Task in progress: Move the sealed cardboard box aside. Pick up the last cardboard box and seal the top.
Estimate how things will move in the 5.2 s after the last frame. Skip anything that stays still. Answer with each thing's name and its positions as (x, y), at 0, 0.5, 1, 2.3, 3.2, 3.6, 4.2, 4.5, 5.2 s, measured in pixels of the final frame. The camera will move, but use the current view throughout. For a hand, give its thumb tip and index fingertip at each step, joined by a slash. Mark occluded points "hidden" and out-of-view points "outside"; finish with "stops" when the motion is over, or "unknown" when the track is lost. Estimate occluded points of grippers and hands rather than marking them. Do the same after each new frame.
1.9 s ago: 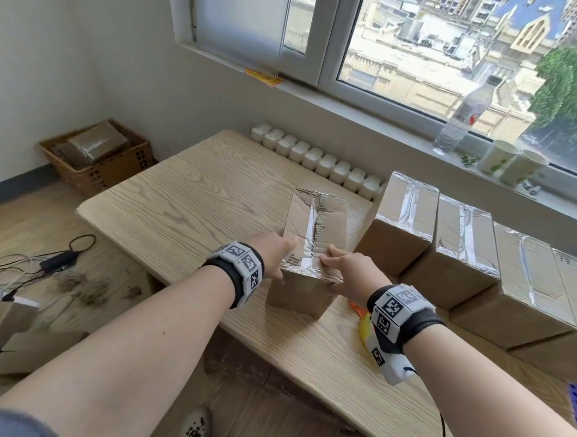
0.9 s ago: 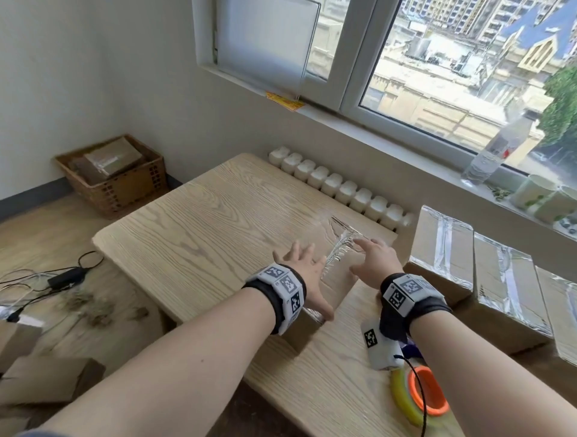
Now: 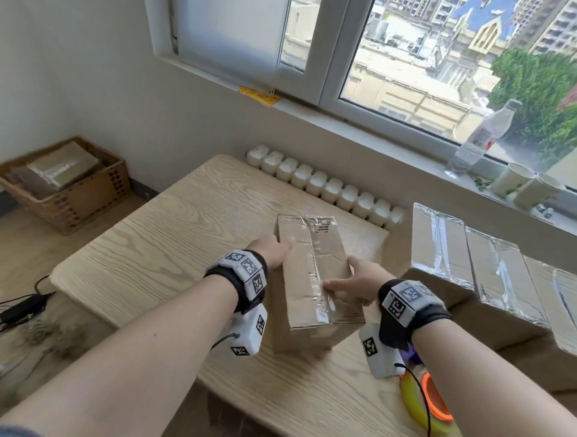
taped cardboard box: (315, 279) (346, 304) (347, 322) stops
orange and purple tape dispenser: (426, 389) (426, 389) (426, 389) (492, 333) (464, 309) (434, 351) (415, 364) (410, 362) (409, 357)
left hand: (293, 240)/(279, 248) (348, 255)/(337, 223) (436, 321)/(432, 313) (419, 263)/(419, 290) (357, 258)/(367, 259) (277, 282)/(270, 289) (285, 300)/(260, 307) (285, 302)/(263, 318) (291, 291)/(280, 323)
right hand: (319, 284)/(338, 272) (381, 293)/(391, 275) (469, 361)/(464, 350) (491, 335)/(483, 298) (451, 306)/(437, 249) (423, 342)/(397, 293) (399, 350)/(373, 307) (395, 351)/(365, 308) (399, 350)/(364, 306)

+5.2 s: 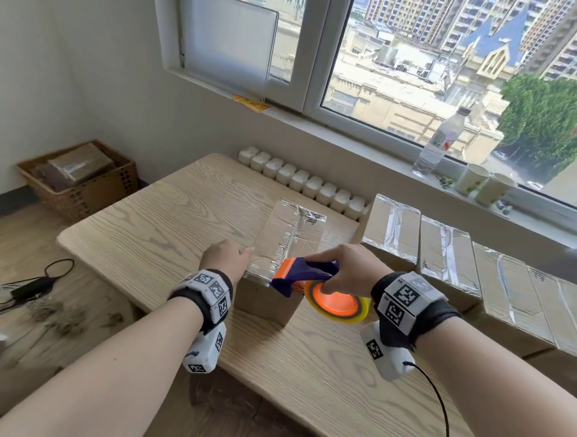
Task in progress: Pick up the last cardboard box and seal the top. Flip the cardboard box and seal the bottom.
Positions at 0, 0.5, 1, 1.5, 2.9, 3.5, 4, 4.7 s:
taped cardboard box: (283, 252) (292, 250) (300, 261) (308, 263) (302, 257) (301, 253) (298, 257) (284, 253)
orange and purple tape dispenser: (327, 289) (327, 290) (370, 306) (369, 312) (350, 322) (364, 344) (349, 327) (332, 323)
left hand: (248, 248)/(236, 270) (267, 266)/(257, 244) (285, 269)/(250, 238) (303, 276)/(278, 232) (306, 290)/(297, 247) (310, 292)/(303, 246) (288, 246)/(279, 226) (271, 259)/(273, 235)
right hand: (324, 288)/(302, 256) (322, 288)/(301, 256) (367, 309)/(345, 272) (367, 310)/(343, 276) (353, 325)/(329, 291) (360, 340)/(346, 314) (348, 320)/(355, 311) (292, 269)/(291, 256)

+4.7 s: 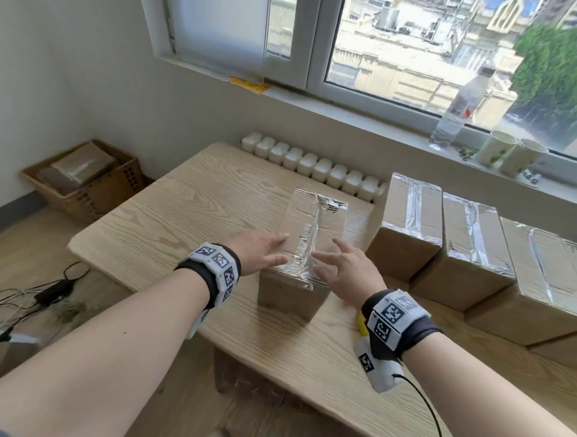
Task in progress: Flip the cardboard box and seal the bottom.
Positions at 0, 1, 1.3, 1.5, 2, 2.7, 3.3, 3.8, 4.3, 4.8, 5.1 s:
taped cardboard box: (304, 250) (303, 247) (302, 248) (302, 248) (302, 247) (304, 247) (310, 248) (310, 248) (318, 232) (349, 189) (350, 200)
left hand: (289, 255)/(288, 228) (271, 275)/(296, 240) (256, 288)/(293, 242) (253, 274)/(295, 241) (264, 276)/(296, 242) (291, 247)/(284, 217) (295, 255)/(284, 219) (298, 252)/(290, 229) (310, 220)/(306, 211) (339, 188)/(328, 169) (337, 198)/(324, 177)
right hand: (312, 264)/(310, 250) (318, 278)/(296, 255) (338, 297)/(300, 259) (346, 289)/(302, 258) (318, 285)/(303, 258) (302, 265)/(314, 241) (315, 234)/(346, 202) (306, 244)/(344, 199) (330, 238)/(344, 224) (367, 210)/(373, 179) (366, 219)/(370, 191)

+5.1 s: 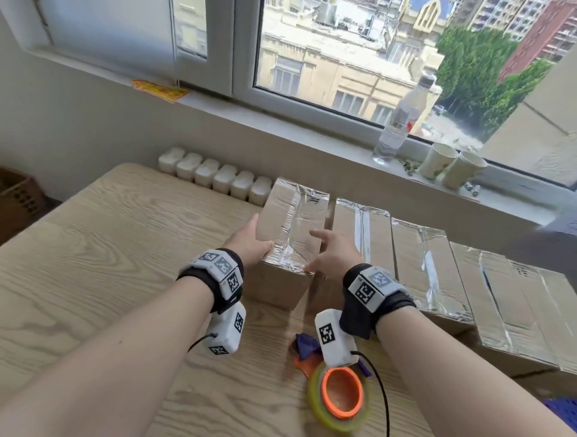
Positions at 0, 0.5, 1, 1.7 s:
orange and purple tape dispenser: (334, 385) (334, 385) (332, 381) (207, 309)
left hand: (272, 241)/(255, 212) (283, 235)/(277, 242) (258, 287)/(253, 302) (160, 246)/(168, 265)
right hand: (307, 269)/(311, 229) (335, 286)/(333, 291) (347, 373)/(338, 358) (226, 313)/(234, 310)

